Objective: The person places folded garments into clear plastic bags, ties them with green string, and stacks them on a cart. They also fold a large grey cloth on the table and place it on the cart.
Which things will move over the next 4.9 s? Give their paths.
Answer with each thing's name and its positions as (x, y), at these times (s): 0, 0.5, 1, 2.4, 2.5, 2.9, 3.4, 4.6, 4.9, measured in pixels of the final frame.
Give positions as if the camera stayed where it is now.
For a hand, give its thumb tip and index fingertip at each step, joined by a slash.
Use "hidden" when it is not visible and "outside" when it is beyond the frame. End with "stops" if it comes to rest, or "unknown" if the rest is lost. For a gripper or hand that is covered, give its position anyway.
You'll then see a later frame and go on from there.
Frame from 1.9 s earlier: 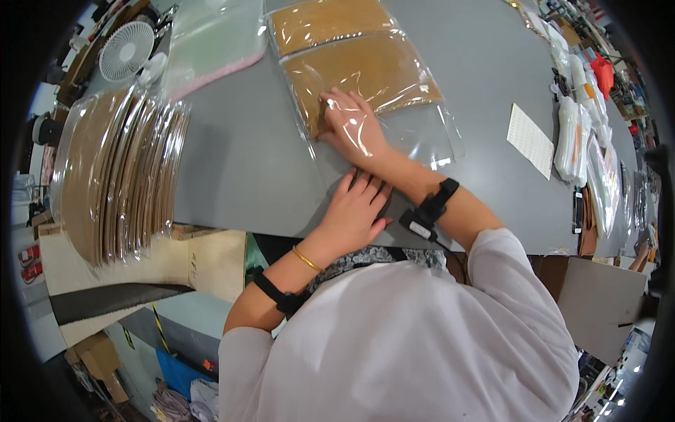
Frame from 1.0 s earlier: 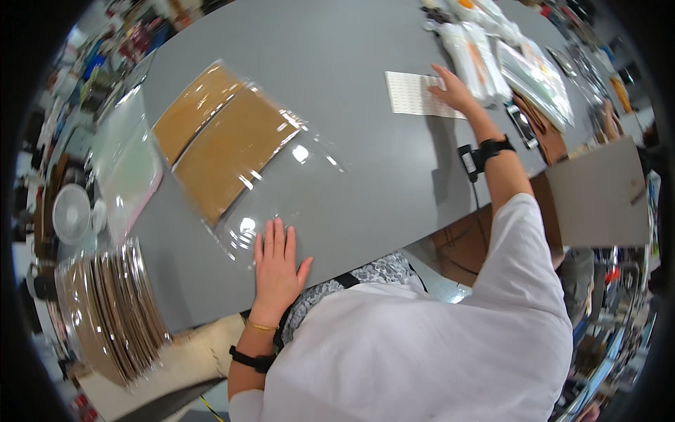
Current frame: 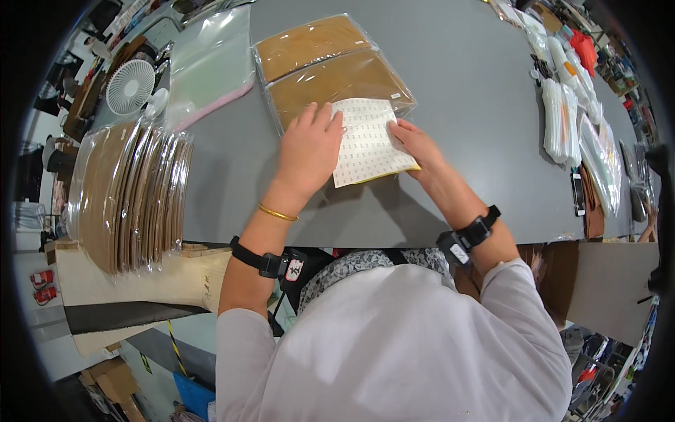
clear bag of tan fabric pieces: (330, 79) (324, 78) (324, 73) (331, 93) (332, 94) (331, 93) (330, 98) (342, 111) (339, 113)
white label sheet: (369, 141) (366, 120) (341, 84) (333, 97) (333, 97) (333, 97) (333, 97) (347, 134) (353, 131)
left hand: (341, 131)/(337, 115) (360, 136)/(349, 132) (360, 145)/(348, 138) (300, 155)/(311, 129) (281, 172)/(296, 149) (292, 196)/(298, 180) (271, 147)/(278, 161) (334, 164)/(317, 133) (264, 184)/(252, 172)
right hand: (388, 123)/(378, 123) (395, 113)/(386, 113) (352, 97)/(339, 110) (577, 233)/(579, 223) (544, 208)/(546, 186) (428, 141)/(415, 134) (411, 111)/(413, 115) (376, 141)/(379, 108) (367, 164)/(357, 128)

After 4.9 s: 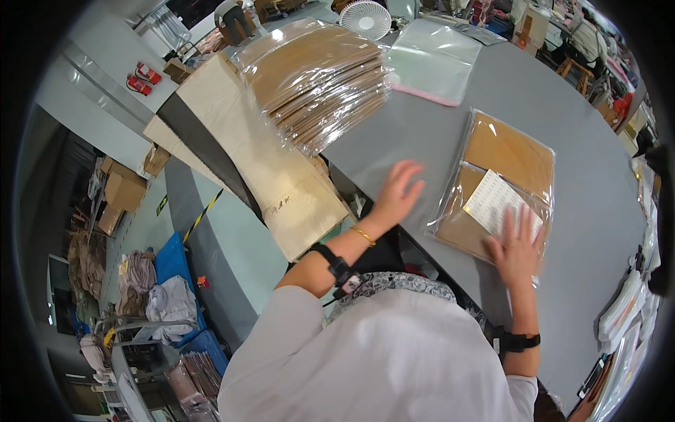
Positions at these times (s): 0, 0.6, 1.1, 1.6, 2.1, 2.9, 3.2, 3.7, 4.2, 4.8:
clear bag of tan fabric pieces: (498, 188) (521, 174) (521, 174) (521, 174) hidden hidden hidden hidden hidden hidden
white label sheet: (501, 208) (524, 189) (524, 189) (524, 189) hidden hidden hidden hidden hidden hidden
left hand: (420, 186)/(419, 170) (322, 249)/(325, 251) (325, 263)/(328, 261) (376, 281)/(361, 263) (368, 281)/(356, 272) (352, 279)/(346, 276) (353, 279)/(350, 279) (349, 335)/(346, 337) (364, 415)/(370, 411) (303, 419)/(311, 417)
right hand: (493, 239)/(509, 208) (493, 215)/(508, 196) (507, 225)/(520, 212) (526, 208)/(529, 192) (454, 233)/(454, 218) (410, 220)/(410, 209) (398, 205)/(399, 198) (349, 201)/(354, 197) (264, 284)/(272, 276) (217, 319)/(221, 312)

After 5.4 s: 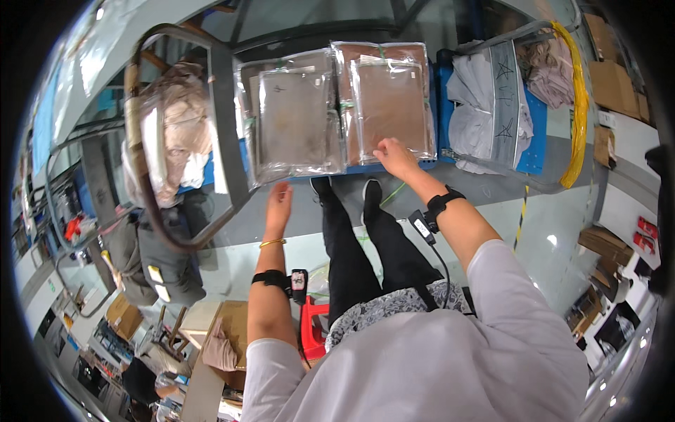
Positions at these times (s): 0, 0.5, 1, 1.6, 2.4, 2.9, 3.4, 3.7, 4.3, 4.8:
bagged brown fabric marked 6: (391, 108) (389, 110) (387, 109) (379, 123) (399, 119) (398, 113) (386, 99) hidden hidden hidden
bagged grey fabric marked 4: (293, 119) (294, 117) (291, 117) (294, 124) (334, 146) (297, 124) (295, 114) (295, 114) hidden hidden
left hand: (290, 189)/(287, 183) (267, 167)/(263, 160) (276, 171)/(276, 168) (271, 137)/(265, 140) (307, 171)/(300, 157) (275, 143)/(258, 135) (346, 331)/(340, 332) (423, 336)/(425, 335) (430, 352)/(432, 348) (453, 363)/(451, 357)
right hand: (379, 153)/(386, 148) (411, 119)/(418, 118) (361, 149)/(370, 138) (403, 132)/(411, 127) (422, 133)/(429, 134) (431, 127)/(437, 124) (397, 164)/(397, 163) (359, 166)/(360, 163) (324, 310)/(322, 305) (363, 402)/(362, 406)

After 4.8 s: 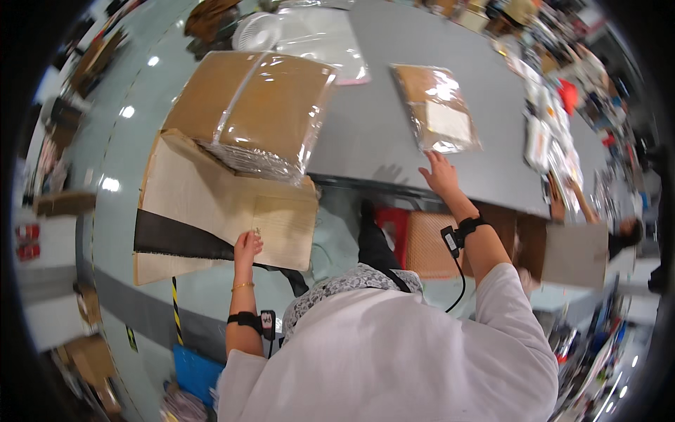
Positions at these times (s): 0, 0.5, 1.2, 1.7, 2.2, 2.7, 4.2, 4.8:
clear bag of tan fabric pieces: (435, 105) (441, 85) (461, 82) stops
stack of bagged tan fabric: (253, 105) (254, 117) (273, 93) (267, 92) (269, 101) (274, 105) hidden hidden
left hand: (251, 230)/(255, 231) (231, 186)/(231, 181) (259, 120)/(225, 131) (257, 120)/(223, 130) (256, 126)/(227, 151) (273, 123)/(238, 150) (345, 282)/(344, 279) (293, 345)/(295, 347)
right hand: (422, 171)/(427, 154) (431, 113)/(428, 103) unknown

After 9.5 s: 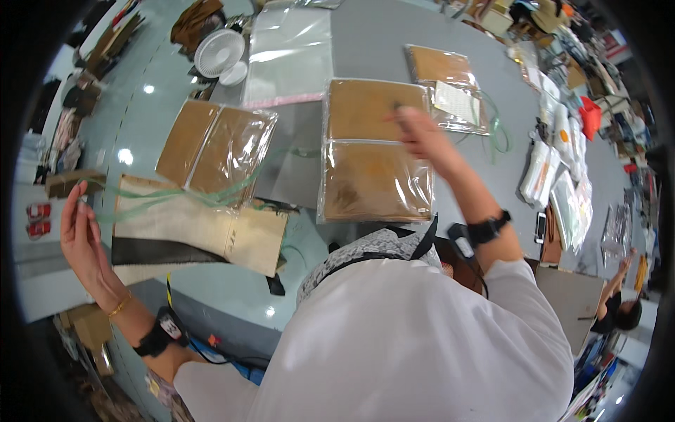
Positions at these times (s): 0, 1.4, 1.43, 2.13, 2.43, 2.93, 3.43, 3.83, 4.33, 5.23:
green plastic string: (237, 188) (261, 185) (262, 182) (427, 151) (292, 146) (319, 65) (357, 51) (386, 106) (369, 151) (375, 161)
teal thread snips: (401, 114) (482, 198) (483, 199) (489, 202) stops
left hand: (78, 200)/(74, 181) (199, 235)/(192, 218) (219, 224)/(213, 209) (261, 152)/(267, 153) (216, 138)/(228, 140) outside (371, 82)/(365, 73) (279, 95)/(296, 108) (280, 166)/(282, 192) (285, 149)/(292, 155)
right hand: (406, 115)/(388, 123) (482, 197)/(484, 201) (481, 199)/(484, 202) (428, 147)/(432, 152) (438, 137)/(434, 142) (425, 10)/(436, 6) outside/(345, 10) (503, 44)/(474, 41) (436, 147)/(426, 160) (449, 149)/(437, 156)

